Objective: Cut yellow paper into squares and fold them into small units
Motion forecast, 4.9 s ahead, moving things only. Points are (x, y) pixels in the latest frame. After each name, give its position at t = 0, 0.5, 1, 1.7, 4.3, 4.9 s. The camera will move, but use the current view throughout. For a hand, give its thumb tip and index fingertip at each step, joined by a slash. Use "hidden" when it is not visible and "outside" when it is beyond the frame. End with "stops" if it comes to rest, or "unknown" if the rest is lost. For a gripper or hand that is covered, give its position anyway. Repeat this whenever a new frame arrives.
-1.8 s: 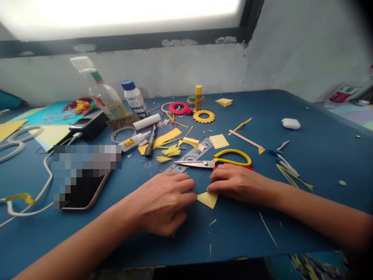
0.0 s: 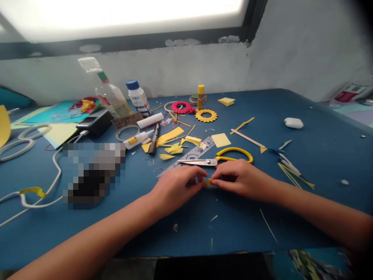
small yellow paper square: (208, 183) (210, 173) (210, 176) (204, 182) (202, 183) (205, 194)
left hand: (202, 184)/(206, 180) (201, 179)/(202, 183) (199, 186)/(201, 182) (200, 186)/(198, 190) (225, 236)/(246, 219) (206, 194)/(205, 188)
right hand: (213, 182)/(212, 186) (212, 171)/(218, 176) (220, 179)/(211, 173) (211, 186)/(206, 187) (210, 186)/(201, 182) (212, 189)/(206, 189)

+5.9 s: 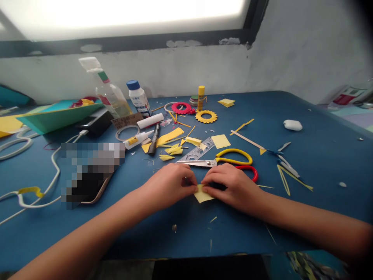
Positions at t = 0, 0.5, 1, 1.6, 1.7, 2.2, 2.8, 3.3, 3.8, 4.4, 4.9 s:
left hand: (197, 188)/(197, 190) (193, 188)/(198, 190) (190, 194)/(190, 195) (183, 191)/(185, 191) (187, 198)/(192, 195) (189, 206)/(194, 195) (188, 204)/(190, 202) (196, 209)/(199, 195) (194, 208)/(197, 192) (192, 205)/(195, 195) (194, 202)/(194, 197)
right hand: (204, 188)/(203, 188) (207, 189)/(203, 189) (212, 197)/(204, 194) (211, 199)/(203, 196) (211, 199)/(204, 196) (213, 198)/(202, 194) (213, 197)/(203, 195) (213, 197)/(204, 195) (216, 197)/(204, 195) (212, 198)/(203, 196) (218, 204)/(213, 201)

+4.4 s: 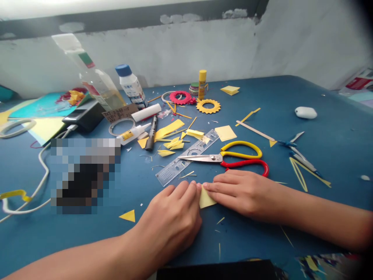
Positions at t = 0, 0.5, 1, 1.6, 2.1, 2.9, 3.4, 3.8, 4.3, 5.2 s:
small yellow paper square: (206, 197) (209, 194) (208, 186) (210, 188) (209, 186) (208, 185) (207, 183) stops
left hand: (196, 204)/(199, 193) (198, 202)/(198, 196) (192, 193)/(188, 191) (198, 211)/(210, 207) (197, 210)/(211, 205) (200, 222)/(210, 210) (191, 214)/(213, 208) (194, 218)/(211, 220) (197, 224)/(205, 225) (207, 227)/(214, 220)
right hand: (219, 197)/(209, 195) (227, 204)/(220, 200) (225, 191)/(215, 193) (221, 199)/(217, 196) (224, 193)/(218, 194) (207, 183)/(212, 184) (208, 183)/(213, 183) (208, 183)/(213, 183) (207, 182)/(213, 182) (221, 200)/(211, 195)

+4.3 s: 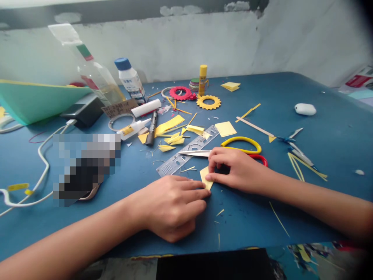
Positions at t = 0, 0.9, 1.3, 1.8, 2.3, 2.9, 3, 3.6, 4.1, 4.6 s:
small yellow paper square: (207, 178) (208, 176) (207, 176) (207, 186) stops
left hand: (197, 215)/(205, 217) (206, 218)/(213, 212) (195, 212)/(216, 204) (186, 83)/(200, 80) (168, 98)/(178, 91) (165, 102)/(174, 93) (165, 102)/(175, 93) (164, 102)/(174, 93) stops
right hand: (207, 176)/(213, 176) (220, 193)/(210, 188) (223, 179)/(217, 179) (211, 187)/(199, 184) outside outside outside outside unknown

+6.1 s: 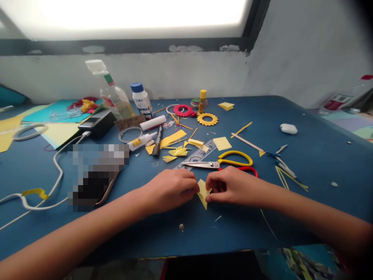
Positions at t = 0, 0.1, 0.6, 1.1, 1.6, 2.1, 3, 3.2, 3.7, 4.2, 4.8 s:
left hand: (195, 192)/(197, 194) (195, 195)/(196, 199) (199, 194)/(202, 189) (198, 191)/(202, 191) (192, 194)/(195, 194) (185, 193)/(190, 191) (195, 210)/(203, 198) (191, 207)/(199, 198) stops
right hand: (206, 201)/(209, 195) (204, 199)/(211, 196) (208, 191)/(202, 183) (211, 194)/(205, 193) (215, 202)/(207, 198) (215, 203)/(206, 201) (215, 201)/(204, 196) (215, 201)/(204, 197) (214, 201)/(202, 197) (214, 201)/(205, 200) (214, 199)/(207, 201)

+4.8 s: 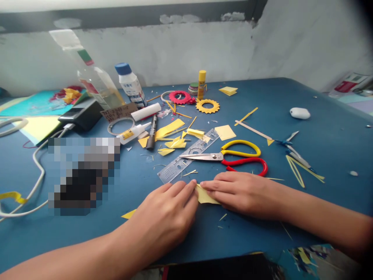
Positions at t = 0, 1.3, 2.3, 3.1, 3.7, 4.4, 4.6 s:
left hand: (191, 207)/(197, 197) (192, 204)/(199, 195) (186, 199)/(192, 195) (193, 200)/(200, 195) (191, 203)/(199, 189) (199, 204)/(199, 199) (198, 204)/(198, 199)
right hand: (218, 196)/(209, 198) (218, 196)/(210, 197) (220, 196)/(210, 197) (221, 200)/(209, 195) (235, 211)/(218, 202) (225, 206)/(209, 198) (226, 206)/(210, 198)

